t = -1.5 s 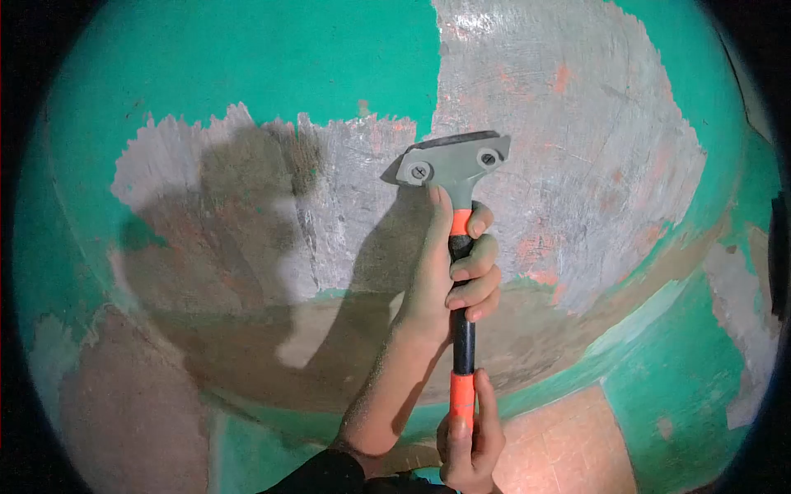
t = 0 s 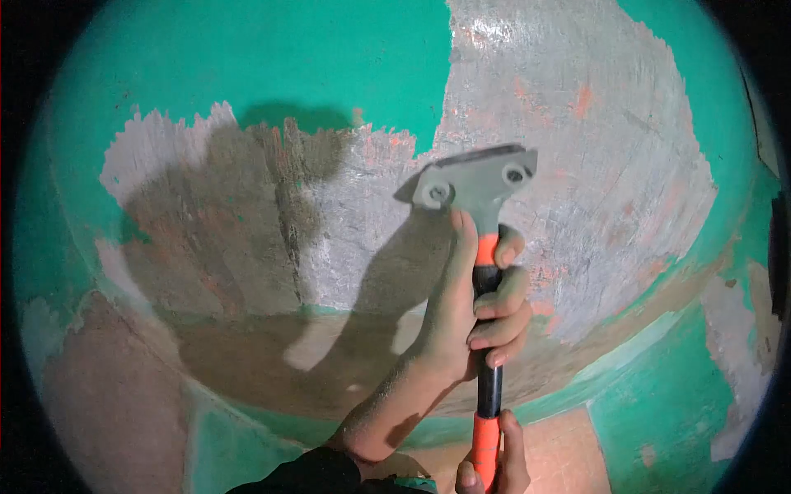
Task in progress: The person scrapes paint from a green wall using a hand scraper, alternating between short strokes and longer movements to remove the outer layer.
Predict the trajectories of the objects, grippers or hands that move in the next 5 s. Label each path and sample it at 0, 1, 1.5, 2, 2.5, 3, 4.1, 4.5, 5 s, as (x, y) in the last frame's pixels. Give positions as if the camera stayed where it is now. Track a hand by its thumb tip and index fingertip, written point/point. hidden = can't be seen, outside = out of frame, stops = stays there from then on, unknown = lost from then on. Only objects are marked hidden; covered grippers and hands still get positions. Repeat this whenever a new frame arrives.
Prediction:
hand scraper with orange and black handle: (489, 331) (482, 329) (483, 326) (476, 350) (479, 348) (493, 320) (491, 326) (494, 325) (516, 310)
left hand: (445, 210)/(506, 261) (440, 195)/(498, 250) (445, 174)/(505, 233) (453, 194)/(505, 258) (447, 185)/(504, 247) (457, 142)/(519, 208) (472, 131)/(518, 191) (477, 124)/(521, 182) (491, 101)/(534, 161)
right hand: (471, 469)/(507, 414) (467, 462)/(494, 405) (458, 467)/(487, 406) (444, 473)/(481, 417) (449, 470)/(494, 407) (459, 462)/(501, 390) (486, 456)/(494, 375) (492, 462)/(498, 379) (515, 462)/(518, 371)

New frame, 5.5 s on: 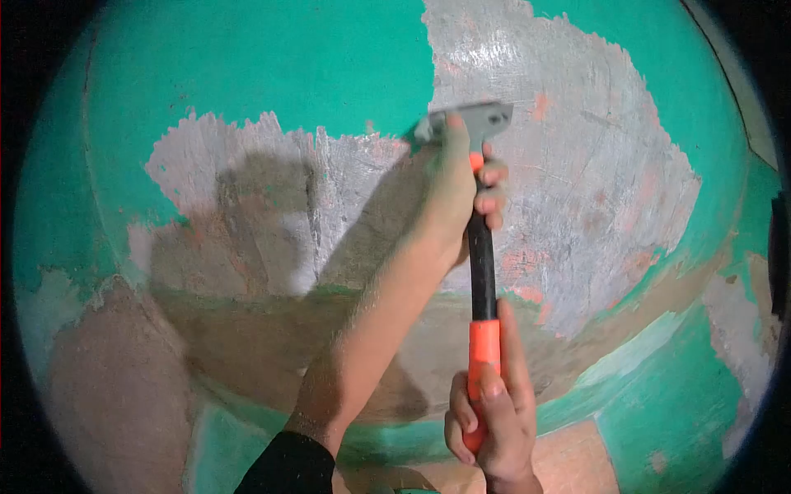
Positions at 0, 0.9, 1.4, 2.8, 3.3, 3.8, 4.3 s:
hand scraper with orange and black handle: (481, 253) (487, 236) (489, 218) (503, 176) (500, 160) (506, 183) (506, 147)
left hand: (457, 118)/(489, 155) (457, 100)/(492, 136) (457, 87)/(492, 121) (454, 47)/(490, 78) (452, 34)/(490, 65) (453, 46)/(490, 75) (449, 26)/(490, 55)
right hand: (495, 375)/(500, 312) (502, 363)/(506, 296) (509, 351)/(513, 283) (536, 314)/(533, 242) (543, 289)/(528, 225) (554, 310)/(536, 240) (562, 282)/(539, 216)

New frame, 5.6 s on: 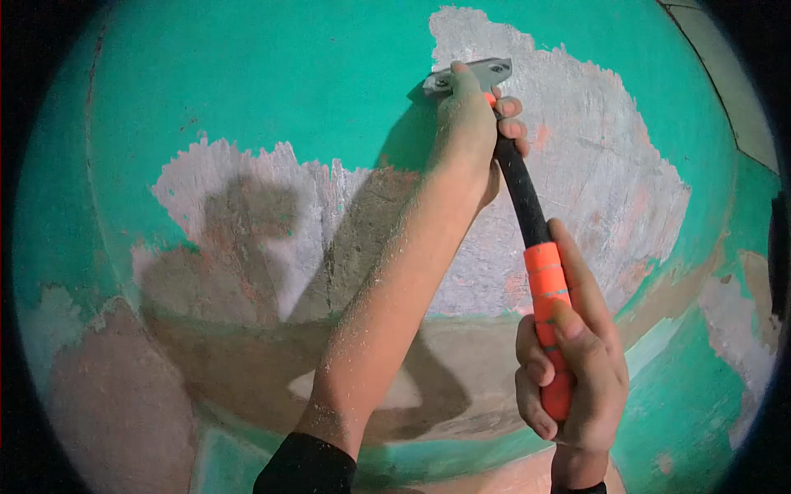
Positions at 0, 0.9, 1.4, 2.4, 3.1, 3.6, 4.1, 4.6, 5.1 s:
hand scraper with orange and black handle: (520, 188) (519, 164) (519, 152) (517, 119) (467, 329) (456, 328) (456, 314) (455, 321) (461, 315)
left hand: (462, 66)/(498, 94) (467, 48)/(500, 72) (462, 40)/(496, 68) (457, 16)/(493, 42) (435, 219)/(472, 249) (435, 222)/(475, 246) (439, 204)/(473, 233) (437, 211)/(474, 242) (443, 208)/(476, 237)
right hand: (574, 296)/(550, 245) (567, 281)/(546, 223) (580, 272)/(549, 216) (582, 233)/(552, 183) (475, 412)/(482, 368) (449, 432)/(471, 382) (448, 428)/(473, 380) (441, 437)/(462, 389) (453, 430)/(483, 374)

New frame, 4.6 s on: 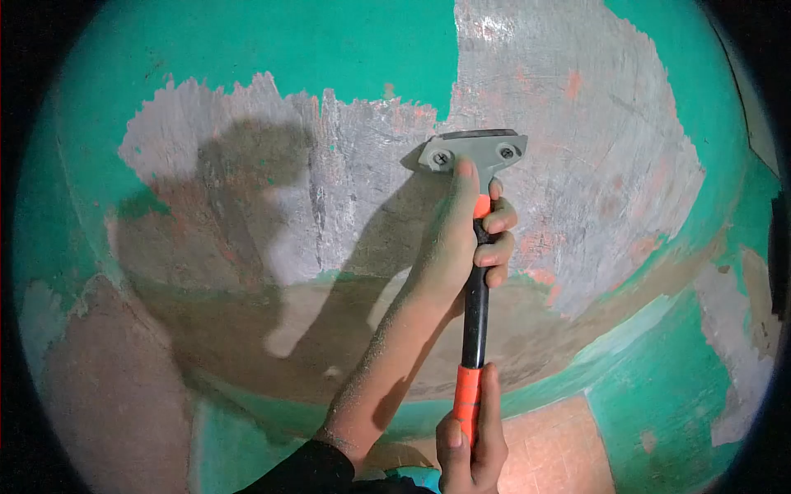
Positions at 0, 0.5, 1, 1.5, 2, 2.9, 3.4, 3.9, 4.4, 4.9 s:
hand scraper with orange and black handle: (477, 294) (484, 286) (489, 276) (489, 289) (504, 267) (501, 268) (497, 249) (493, 263) (514, 240) (517, 238)
left hand: (458, 153)/(500, 195) (465, 150)/(502, 190) (465, 132)/(506, 175) (468, 152)/(506, 193) (479, 127)/(518, 171) (477, 121)/(512, 168) (474, 100)/(513, 149) (479, 114)/(514, 164) (493, 93)/(526, 142) (485, 85)/(522, 133)
right hand: (454, 431)/(478, 372) (467, 422)/(504, 356) (470, 420)/(506, 354) (475, 421)/(511, 355) (486, 415)/(518, 344) (485, 417)/(524, 346) (466, 410)/(518, 335) (462, 412)/(508, 345) (491, 402)/(531, 335) (502, 400)/(541, 333)

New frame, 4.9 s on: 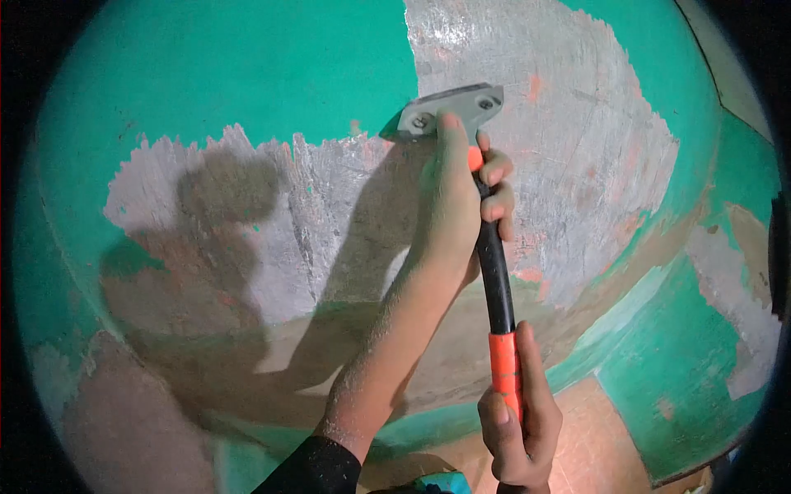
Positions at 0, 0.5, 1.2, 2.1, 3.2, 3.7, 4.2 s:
hand scraper with orange and black handle: (492, 257) (491, 268) (494, 234) (505, 230) (505, 227) (510, 233) (521, 204)
left hand: (444, 114)/(487, 153) (443, 121)/(486, 156) (437, 88)/(486, 127) (440, 79)/(488, 117) (440, 78)/(488, 115) (443, 84)/(489, 124) (441, 55)/(490, 90)
right hand: (499, 404)/(530, 336) (499, 406)/(524, 333) (498, 396)/(523, 322) (519, 394)/(545, 308) (519, 386)/(537, 300) (528, 391)/(545, 300) (558, 393)/(573, 289)

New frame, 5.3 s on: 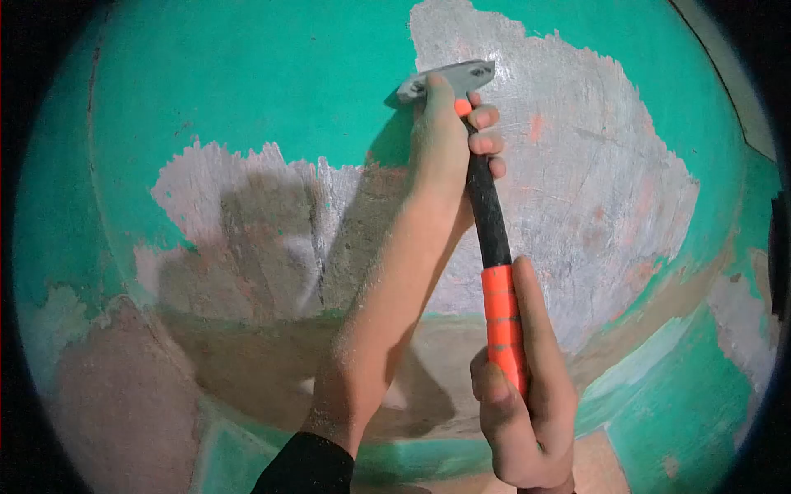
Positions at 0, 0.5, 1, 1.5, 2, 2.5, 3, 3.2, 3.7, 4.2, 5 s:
hand scraper with orange and black handle: (484, 198) (490, 210) (483, 209) (488, 167) (487, 159) (487, 169) (485, 165) (484, 134) (478, 133) (480, 154) (481, 160)
left hand: (430, 75)/(472, 102) (435, 86)/(476, 119) (433, 86)/(472, 113) (431, 52)/(471, 75) (435, 48)/(469, 70) (429, 50)/(469, 73) (435, 51)/(470, 72) (430, 29)/(466, 48) (441, 42)/(465, 58) (440, 45)/(461, 61) (433, 39)/(464, 60)
right hand: (507, 383)/(531, 274) (518, 405)/(536, 296) (489, 387)/(527, 281) (504, 372)/(532, 243) (511, 382)/(534, 235) (506, 352)/(534, 240) (489, 374)/(524, 236) (510, 342)/(535, 227) (507, 347)/(532, 224) (507, 352)/(532, 223) (515, 362)/(533, 227)

